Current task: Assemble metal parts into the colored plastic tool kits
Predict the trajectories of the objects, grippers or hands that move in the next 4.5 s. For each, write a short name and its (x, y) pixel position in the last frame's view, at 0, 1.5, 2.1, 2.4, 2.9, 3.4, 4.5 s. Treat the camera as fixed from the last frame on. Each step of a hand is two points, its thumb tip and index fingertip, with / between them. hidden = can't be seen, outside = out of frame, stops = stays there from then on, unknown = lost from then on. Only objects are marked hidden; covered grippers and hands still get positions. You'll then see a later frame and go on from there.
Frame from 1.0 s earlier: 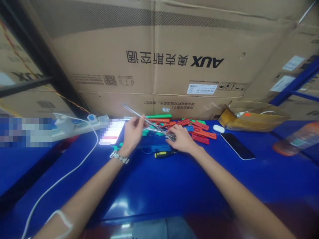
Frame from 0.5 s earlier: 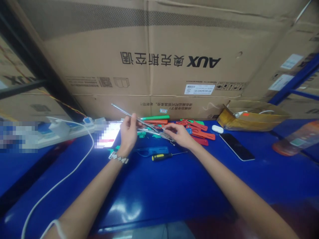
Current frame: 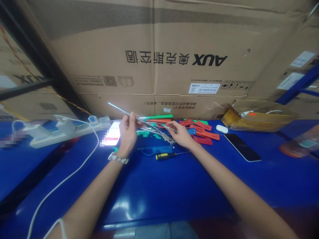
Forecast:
bunch of metal rods: (148, 125) (153, 133) stops
single metal rod: hidden hidden (147, 148) (147, 149) (138, 150) stops
left hand: (134, 112)/(138, 119) (142, 134)/(149, 130) (141, 143)/(134, 151) (140, 147)/(137, 150) (149, 149)/(154, 147) stops
right hand: (168, 130)/(166, 126) (165, 137)/(168, 135) (159, 149)/(159, 147) (162, 148)/(159, 147) (160, 147)/(160, 149) (161, 149)/(162, 147) (161, 150)/(160, 149)

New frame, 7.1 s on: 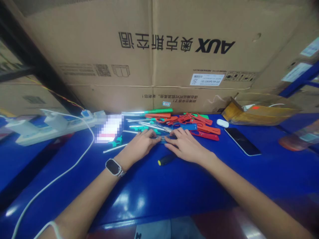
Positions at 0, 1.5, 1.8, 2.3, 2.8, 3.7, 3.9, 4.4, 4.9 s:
single metal rod: (137, 143) (144, 139) (143, 139) (144, 139) (144, 139) (147, 140) (147, 141) (143, 141) (135, 143)
blue plastic handle shell: (162, 140) (155, 141) stops
left hand: (158, 142)/(162, 141) (155, 138)/(154, 130) (156, 138)/(160, 129) (156, 133)/(155, 130) (159, 132)/(157, 132) (144, 142)/(147, 142) (143, 141)/(146, 141) (142, 139)/(143, 136) (132, 134)/(135, 136)
right hand: (166, 146)/(164, 141) (160, 136)/(160, 137) (160, 133)/(161, 135) (162, 131)/(160, 132) (158, 137)/(158, 136) (161, 135)/(160, 132) (160, 138)/(160, 137) (156, 132)/(155, 133) (147, 131)/(145, 130)

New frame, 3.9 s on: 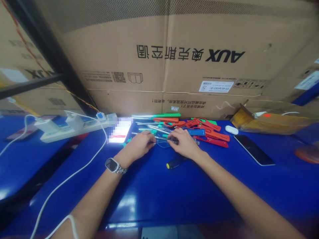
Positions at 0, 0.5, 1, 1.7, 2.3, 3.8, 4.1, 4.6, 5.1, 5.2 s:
bunch of metal rods: (160, 131) (160, 131) (160, 131) (160, 131) (160, 131) (165, 132) (179, 135) stops
single metal rod: (156, 143) (152, 144) (144, 145) (152, 143) (152, 143) hidden hidden hidden hidden hidden
left hand: (152, 144)/(155, 144) (151, 141)/(153, 138) (142, 136)/(145, 138) (152, 147)/(152, 142) (151, 144)/(152, 141) (159, 140)/(159, 139) (172, 135)/(173, 137) (168, 134)/(169, 136) stops
right hand: (169, 141)/(169, 140) (164, 136)/(164, 137) (156, 134)/(153, 133) (165, 133)/(164, 134) (161, 138)/(160, 138) (176, 136)/(173, 136) (190, 136)/(187, 137) (190, 140)/(189, 141) stops

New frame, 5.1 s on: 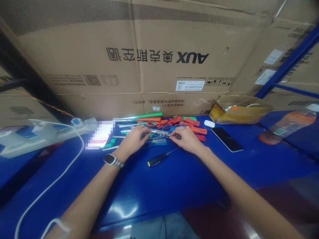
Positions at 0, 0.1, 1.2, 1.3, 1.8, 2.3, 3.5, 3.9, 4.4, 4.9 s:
bunch of metal rods: (159, 133) (159, 133) (149, 134) (149, 134) (149, 134) (149, 134) (128, 137) (123, 139) (139, 136) (144, 134)
left hand: (150, 133)/(151, 135) (149, 133)/(151, 134) (136, 134)/(139, 135) (136, 134)/(140, 135) (136, 133)/(139, 134) (136, 131)/(138, 132) (112, 136)/(115, 137) (113, 146)/(115, 143) (129, 138)/(130, 139) (137, 141)/(139, 142)
right hand: (170, 138)/(171, 138) (170, 136)/(170, 138) (156, 128)/(154, 129) (156, 128)/(155, 130) (151, 124)/(151, 125) (151, 119)/(152, 120) (135, 137)/(134, 138) (124, 137)/(124, 138) (151, 136)/(150, 138) (157, 143)/(155, 142)

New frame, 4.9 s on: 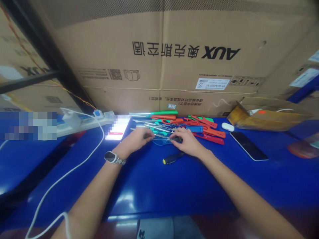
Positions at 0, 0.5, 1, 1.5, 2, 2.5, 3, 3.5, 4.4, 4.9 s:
bunch of metal rods: (159, 131) (166, 131) (171, 131) (171, 131) (171, 131) (177, 131) (162, 130) stops
left hand: (153, 137)/(155, 138) (156, 128)/(157, 130) (161, 131)/(162, 133) (160, 130)/(162, 131) (159, 128)/(161, 129) (167, 132)/(168, 133) (166, 132)/(166, 133) (165, 133)/(166, 128) (163, 133)/(164, 134) (162, 129)/(162, 128)
right hand: (172, 141)/(170, 140) (182, 132)/(179, 131) (176, 127)/(174, 128) (174, 120)/(173, 121) (173, 120)/(172, 120) (185, 140)/(186, 138) (184, 131)/(185, 135) (176, 121)/(178, 128) (171, 130)/(171, 130) (171, 119)/(173, 122)

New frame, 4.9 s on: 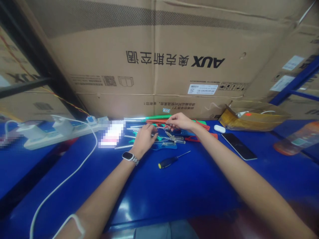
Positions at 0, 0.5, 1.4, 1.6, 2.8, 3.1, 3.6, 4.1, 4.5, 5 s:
small metal wire spring: hidden hidden hidden hidden (154, 122) (156, 117) (160, 131) (154, 142) stops
left hand: (156, 133)/(157, 133) (148, 134)/(149, 135) (140, 133)/(142, 133) (140, 133)/(144, 132) (148, 129)/(148, 129) (150, 131)/(151, 130) (159, 136)/(157, 137) (142, 144)/(145, 142) (144, 145)/(146, 144) (145, 145)/(147, 145)
right hand: (165, 123)/(167, 126) (164, 135)/(163, 135) (172, 132)/(171, 134) (159, 128)/(159, 130) (152, 118)/(155, 118) (153, 109)/(157, 110) (163, 127)/(165, 125) (162, 141)/(168, 142) (163, 141)/(169, 142) (160, 143)/(165, 144)

